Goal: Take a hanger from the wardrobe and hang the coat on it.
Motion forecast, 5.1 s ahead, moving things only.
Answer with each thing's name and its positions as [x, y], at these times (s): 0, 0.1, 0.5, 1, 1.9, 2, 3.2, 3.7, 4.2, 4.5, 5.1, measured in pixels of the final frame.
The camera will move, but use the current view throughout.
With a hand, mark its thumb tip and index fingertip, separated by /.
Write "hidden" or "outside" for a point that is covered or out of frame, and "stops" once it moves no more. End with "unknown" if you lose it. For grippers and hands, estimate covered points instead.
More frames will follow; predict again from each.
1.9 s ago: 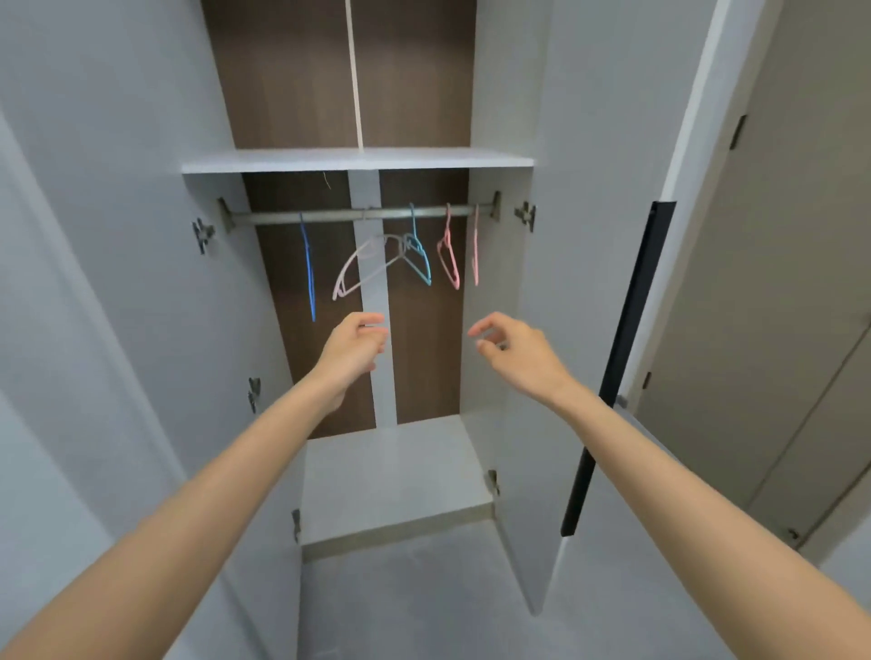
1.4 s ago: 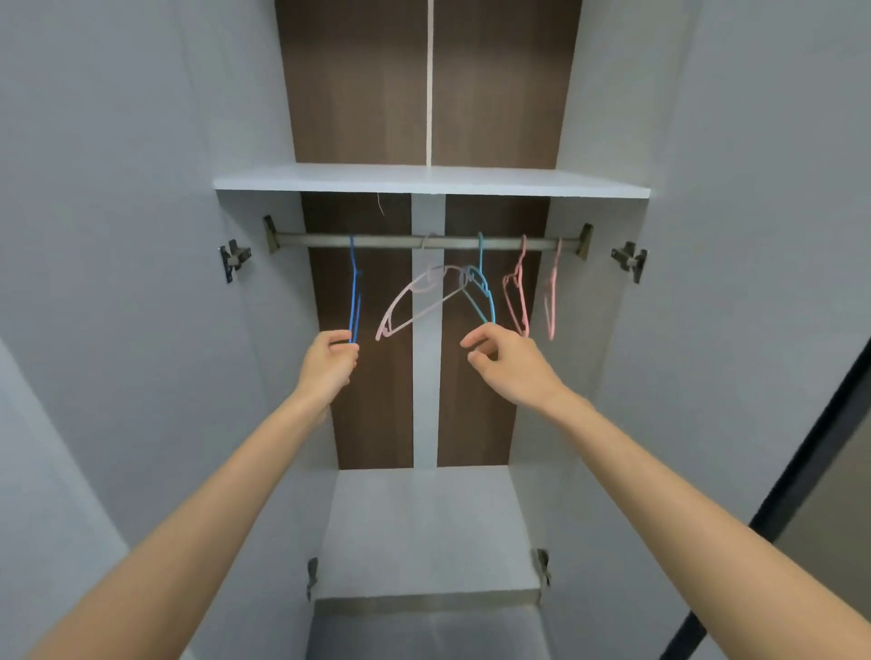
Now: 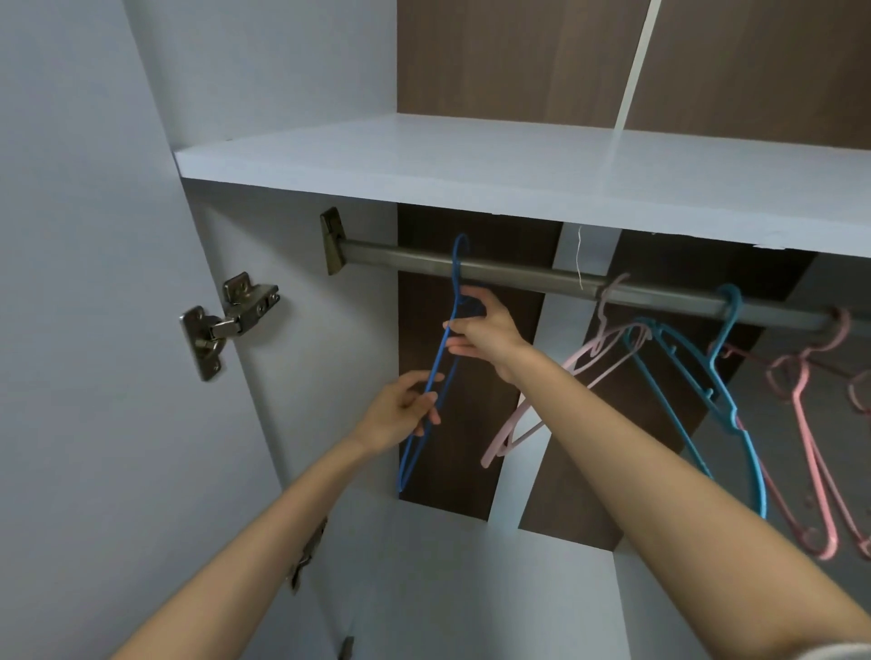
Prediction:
dark blue clothes hanger: [438, 361] [439, 360] [434, 404] [431, 619] hidden hidden hidden hidden hidden hidden hidden
left hand: [435, 394]/[441, 375] [438, 394]/[444, 375] [448, 502]/[455, 487] outside unknown
right hand: [450, 325]/[457, 294] [451, 322]/[457, 291] [444, 389]/[449, 355] outside unknown

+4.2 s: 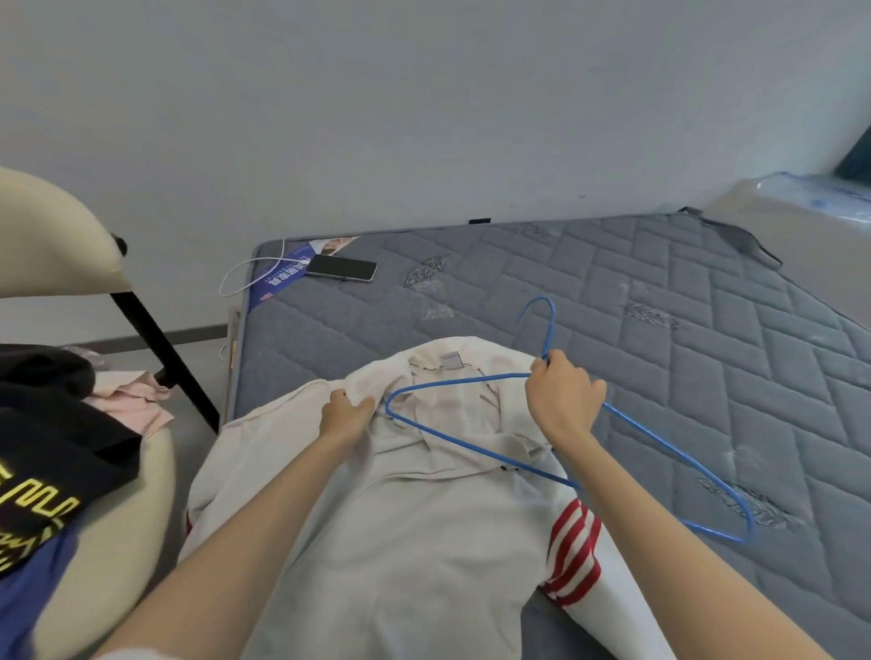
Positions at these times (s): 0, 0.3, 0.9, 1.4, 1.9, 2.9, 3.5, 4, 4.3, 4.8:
dark blue clothes hanger: [538, 422] [506, 419] [397, 355] [415, 402] stops
white hooded coat with red stripes: [408, 524] [420, 517] [384, 511] [404, 526] [403, 534] [390, 539] [374, 569] [374, 558] [376, 571] [361, 579]
left hand: [369, 397]/[351, 399] [376, 393]/[375, 399] [358, 404]/[361, 402] [372, 448]/[375, 427] [375, 500]/[385, 483] [319, 474]/[341, 473] outside/[218, 646] outside outside outside
right hand: [553, 361]/[544, 374] [514, 365]/[507, 373] [391, 366]/[385, 378] [459, 400]/[450, 396] [536, 468]/[523, 484] [440, 444]/[428, 390] [351, 468]/[358, 425] outside outside outside

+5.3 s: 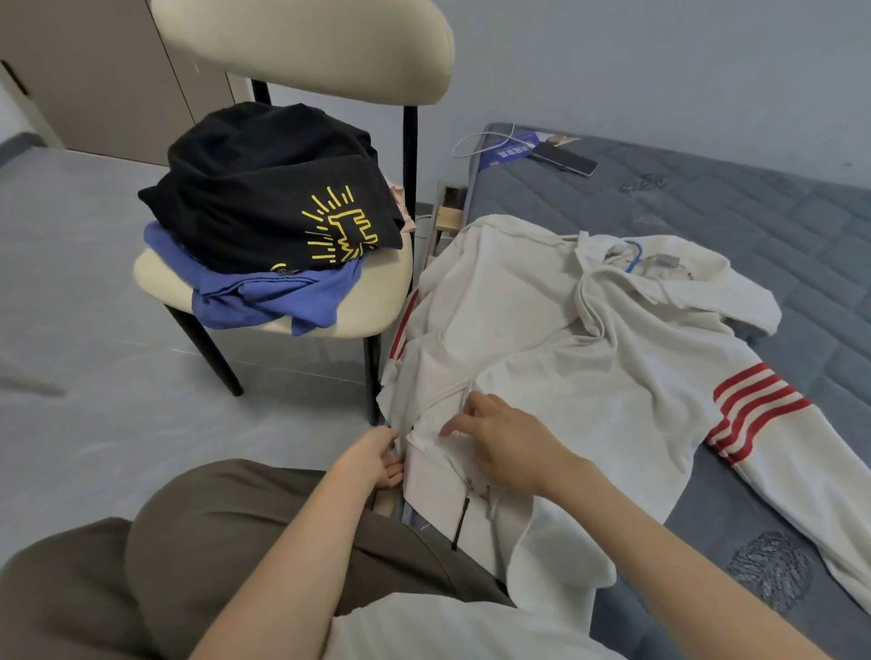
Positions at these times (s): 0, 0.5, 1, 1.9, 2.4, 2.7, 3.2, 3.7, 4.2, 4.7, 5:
left hand: [401, 436]/[407, 438] [391, 444]/[391, 445] [354, 416]/[357, 415] [389, 405]/[407, 405] [445, 392]/[450, 383] [462, 405]/[458, 398] [460, 412]/[458, 416] [460, 420]/[463, 426] [458, 415]/[453, 410] [461, 410]/[448, 404] [464, 417]/[446, 409]
right hand: [479, 441]/[441, 423] [449, 455]/[442, 437] [429, 444]/[448, 433] [497, 451]/[492, 446] [516, 466]/[517, 479] [511, 483]/[492, 481] [503, 455]/[514, 455] [478, 484]/[509, 459] [474, 470]/[493, 451] [461, 456]/[485, 443] [461, 454]/[485, 442]

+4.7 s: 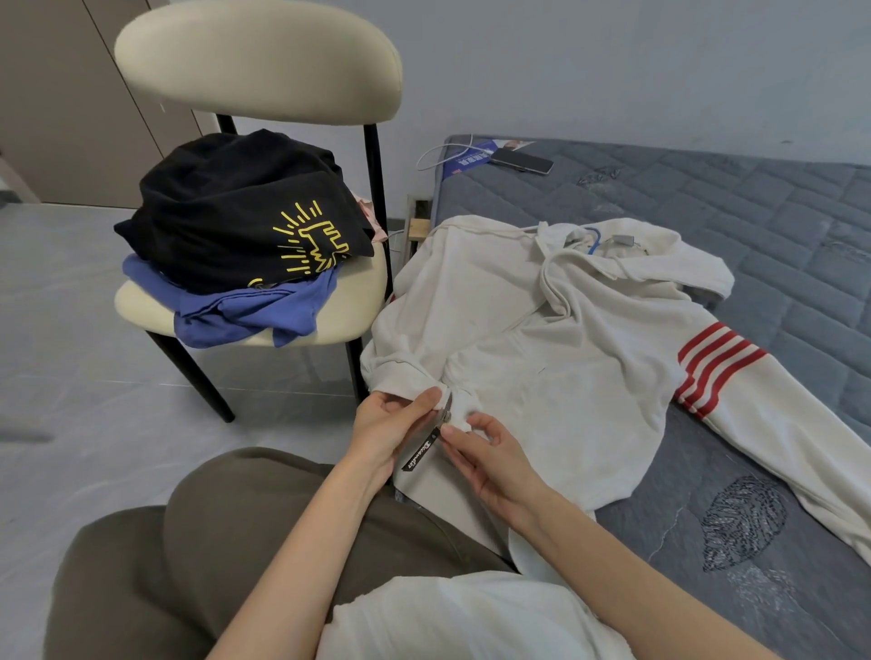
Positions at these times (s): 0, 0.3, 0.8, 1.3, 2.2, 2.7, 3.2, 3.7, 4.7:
white hooded coat with red stripes: [533, 357] [532, 356] [533, 355] [534, 358] [534, 363] [528, 367] [519, 371] [515, 374] [528, 358]
left hand: [438, 390]/[426, 388] [441, 396]/[425, 394] [442, 417]/[427, 404] [428, 406]/[415, 401] [411, 398]/[409, 419] [384, 402]/[382, 420] [372, 387]/[384, 394] [352, 403]/[320, 411] [453, 357]/[427, 336]
right hand: [442, 433]/[464, 419] [442, 431]/[463, 417] [455, 432]/[481, 424] [432, 448]/[451, 429] [414, 390]/[427, 405] [418, 356]/[421, 367] [411, 341]/[417, 346] [453, 312]/[459, 317] [501, 254]/[503, 256]

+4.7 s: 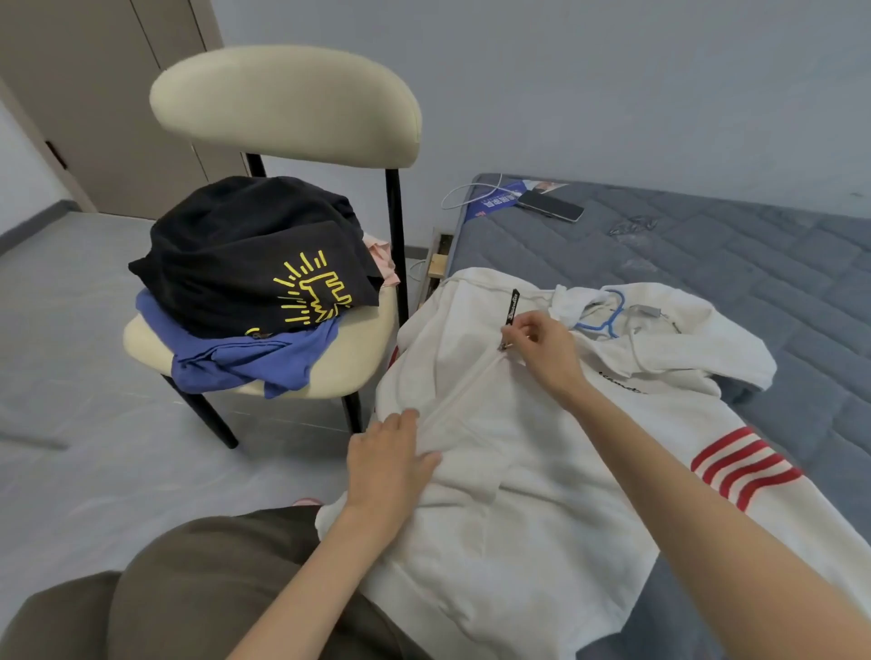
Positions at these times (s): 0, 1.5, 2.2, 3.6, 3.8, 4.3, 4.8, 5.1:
dark blue clothes hanger: [603, 328] [603, 328] [603, 328] [622, 311] [643, 298] [728, 228] [632, 386] [627, 473]
white hooded coat with red stripes: [524, 449] [561, 392] [564, 404] [568, 412] [565, 403] [603, 371] [559, 449] [547, 491]
left hand: [441, 439]/[417, 409] [566, 344]/[550, 359] [554, 370]/[567, 348] [549, 376]/[564, 352] [547, 372]/[562, 349] [579, 267]/[566, 293] [544, 358]/[505, 377] [552, 372]/[528, 400]
right hand: [505, 327]/[507, 329] [630, 267]/[633, 271] [656, 327]/[640, 334] [606, 322]/[621, 331] [632, 302]/[638, 323] [714, 233]/[718, 262] [592, 424]/[618, 423] [621, 467]/[590, 449]

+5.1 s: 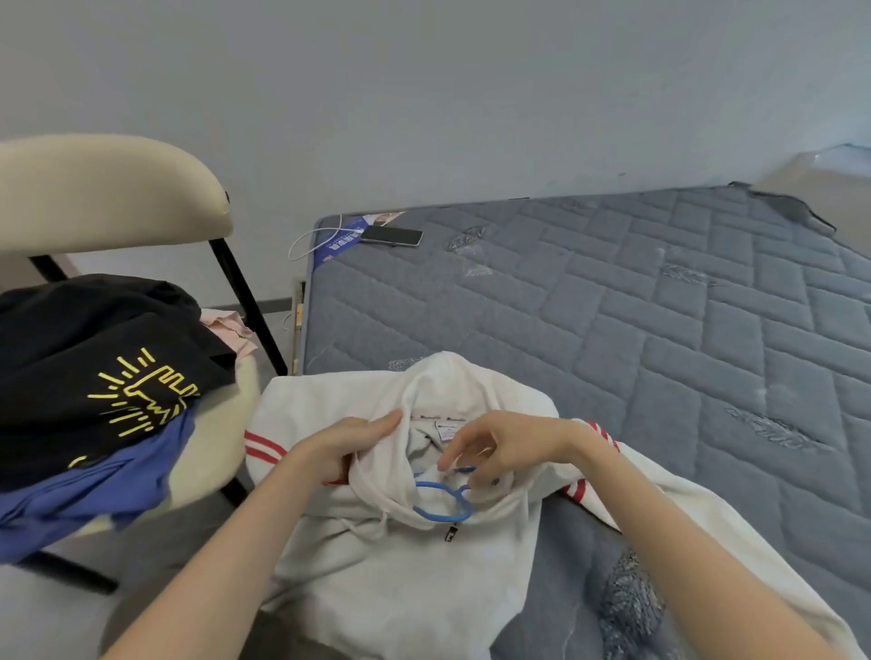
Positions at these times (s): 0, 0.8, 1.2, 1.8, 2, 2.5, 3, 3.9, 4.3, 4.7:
dark blue clothes hanger: [449, 497] [444, 521] stops
white hooded coat with red stripes: [422, 524] [438, 510] [429, 502] [420, 492] [415, 490] [427, 482] [438, 480] [428, 486] [427, 506] [425, 504]
left hand: [403, 408]/[395, 438] [412, 415]/[406, 400] [411, 396]/[399, 371] [394, 354]/[408, 319] [389, 334]/[411, 309] [421, 336]/[425, 336] [456, 401]/[458, 370] [312, 386]/[331, 333] [375, 409]/[334, 385] [354, 417]/[337, 403]
right hand: [471, 478]/[443, 472] [492, 368]/[484, 386] [458, 374]/[463, 375] [420, 403]/[442, 361] [446, 379]/[460, 372] [497, 314]/[490, 297] [487, 281]/[479, 270] [556, 361]/[539, 352] [508, 422]/[553, 408] [534, 411]/[537, 410]

